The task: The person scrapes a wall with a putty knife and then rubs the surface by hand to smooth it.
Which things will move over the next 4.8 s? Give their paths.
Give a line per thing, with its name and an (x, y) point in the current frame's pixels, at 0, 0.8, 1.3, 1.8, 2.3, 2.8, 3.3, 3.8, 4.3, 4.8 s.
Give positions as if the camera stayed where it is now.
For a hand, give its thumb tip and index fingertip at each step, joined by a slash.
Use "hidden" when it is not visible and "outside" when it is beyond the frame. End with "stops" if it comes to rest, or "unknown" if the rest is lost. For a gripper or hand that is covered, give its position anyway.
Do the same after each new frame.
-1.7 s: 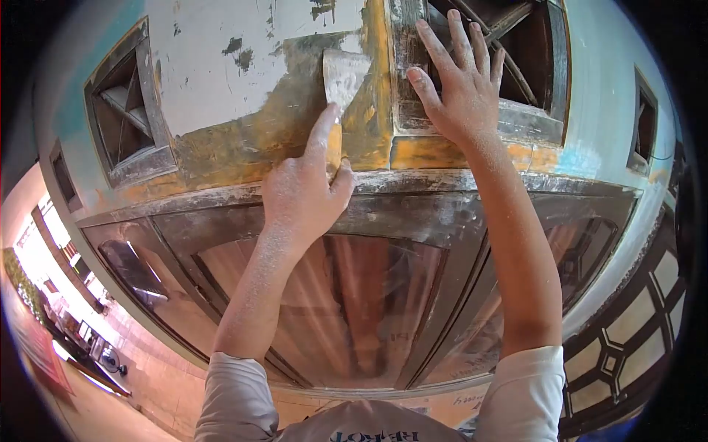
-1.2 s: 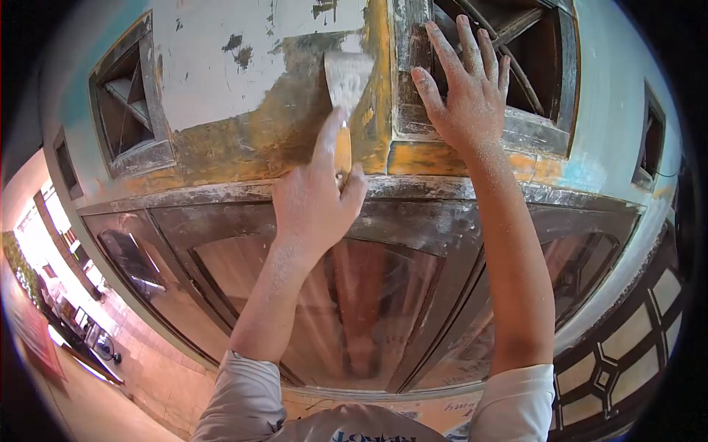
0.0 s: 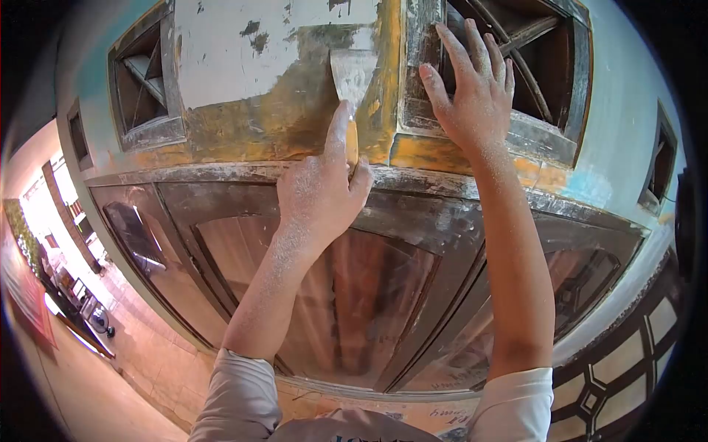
putty knife with yellow handle: (352, 104) (378, 113) (378, 86) (375, 92) (375, 126) (360, 143) (356, 146) (367, 154) (380, 123) (337, 110)
left hand: (358, 163)/(338, 102) (379, 172)/(366, 107) (376, 153)/(362, 87) (374, 156)/(359, 88) (379, 182)/(359, 116) (354, 201)/(342, 140) (351, 208)/(339, 134) (312, 190)/(328, 127) (233, 82)/(222, 48) (232, 87)/(222, 53)
right hand: (425, 66)/(439, 24) (426, 67)/(444, 27) (430, 65)/(448, 26) (432, 64)/(450, 27) (432, 64)/(449, 28) (431, 65)/(446, 29) (371, 202)/(387, 153) (358, 205)/(372, 160) (392, 148)/(397, 131) (346, 130)/(352, 114)

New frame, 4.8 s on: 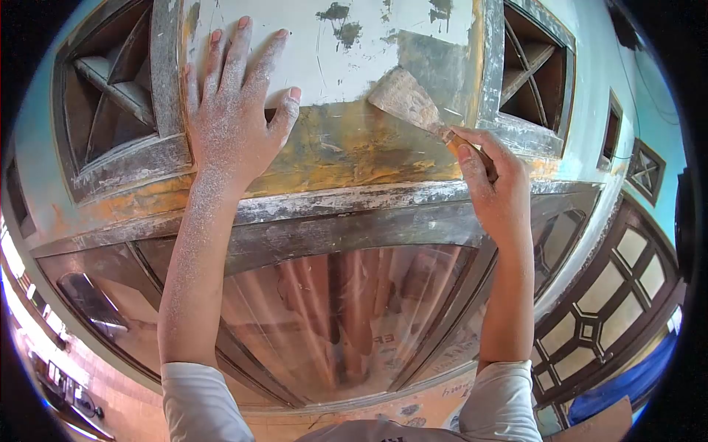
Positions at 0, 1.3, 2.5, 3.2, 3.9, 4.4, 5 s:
putty knife with yellow handle: (440, 129) (458, 83) (462, 66) (460, 66) (431, 190) (397, 135) (388, 142)
left hand: (284, 87)/(283, 34) (281, 4)/outside unknown
right hand: (460, 151)/(455, 134) (502, 73)/(503, 88) (504, 56)/(505, 68) (499, 54)/(501, 66) (432, 217)/(436, 199) (401, 157)/(386, 162) (393, 162)/(368, 171)

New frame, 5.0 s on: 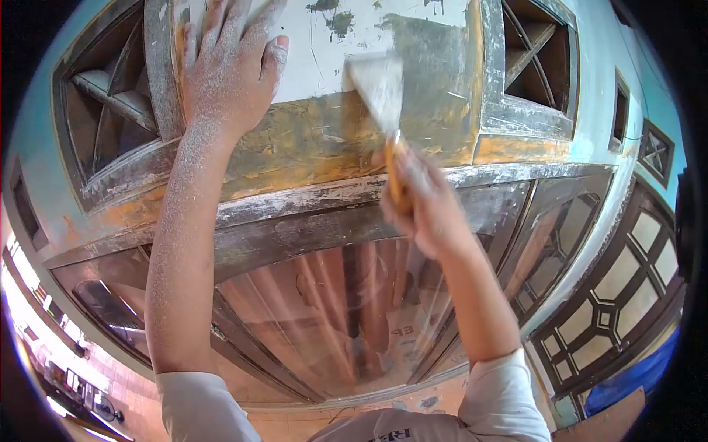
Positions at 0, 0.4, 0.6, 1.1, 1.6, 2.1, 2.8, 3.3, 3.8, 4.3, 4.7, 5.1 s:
putty knife with yellow handle: (392, 130) (415, 165) (429, 146) (420, 116) (424, 121) (420, 127) (389, 171) (374, 176) (377, 138) (414, 80) (472, 95) (457, 72)
right hand: (398, 150)/(373, 161) (424, 206)/(420, 167) (446, 178)/(441, 144) (448, 137)/(430, 123) (452, 136)/(434, 123) (448, 145)/(430, 135) (396, 199)/(390, 175) (378, 220)/(368, 180) (367, 192)/(367, 138) (422, 124)/(416, 80) (490, 111)/(486, 102) (480, 89)/(479, 84)

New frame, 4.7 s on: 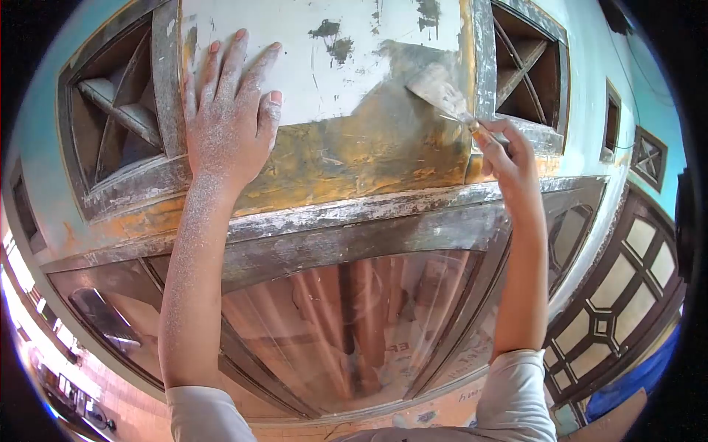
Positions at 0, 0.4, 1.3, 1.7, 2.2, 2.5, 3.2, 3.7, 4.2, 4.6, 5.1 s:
putty knife with yellow handle: (464, 117) (450, 95) (456, 82) (453, 83) (425, 105) (405, 154) (318, 189) (348, 210) (402, 184) (417, 190) (430, 175)
left hand: (265, 90)/(271, 47) (262, 89)/(274, 46) (256, 66)/(262, 20) (264, 60)/(279, 19) unknown
right hand: (481, 132)/(477, 123) (471, 112)/(471, 106) (474, 88)/(473, 80) (469, 91)/(467, 77) (428, 113)/(418, 141) (406, 169)/(393, 184) (315, 226)/(305, 215) (355, 248)/(349, 229) (498, 90)/(498, 68) (502, 91)/(504, 66) (493, 96)/(500, 68)

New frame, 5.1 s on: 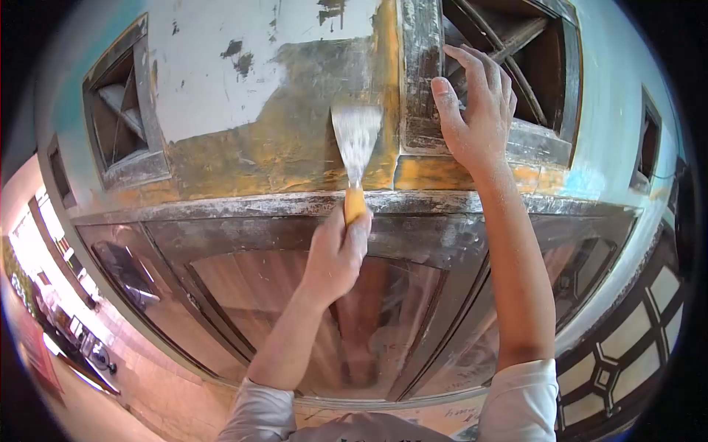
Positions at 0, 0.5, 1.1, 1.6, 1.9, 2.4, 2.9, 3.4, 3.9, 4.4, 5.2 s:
putty knife with yellow handle: (355, 177) (346, 108) (262, 206) (225, 200) (209, 156) (189, 156) (196, 151) (165, 92) (147, 27) (149, 3) hidden
left hand: (362, 214)/(366, 217) (358, 138)/(366, 153) (264, 231)/(283, 241) (226, 233)/(217, 199) (218, 193)/(203, 153) (198, 193)/(187, 162) (210, 189)/(194, 154) (173, 125)/(165, 93) (150, 50)/(145, 25) (148, 13)/(142, 12) outside
right hand: (431, 82)/(449, 47) (432, 82)/(448, 50) (427, 90)/(441, 56) (292, 71)/(294, 27) (300, 67)/(300, 24) (301, 67)/(299, 25) (300, 75)/(300, 34) (301, 101)/(299, 59) (301, 115)/(291, 73) (341, 8)/outside (336, 9)/outside

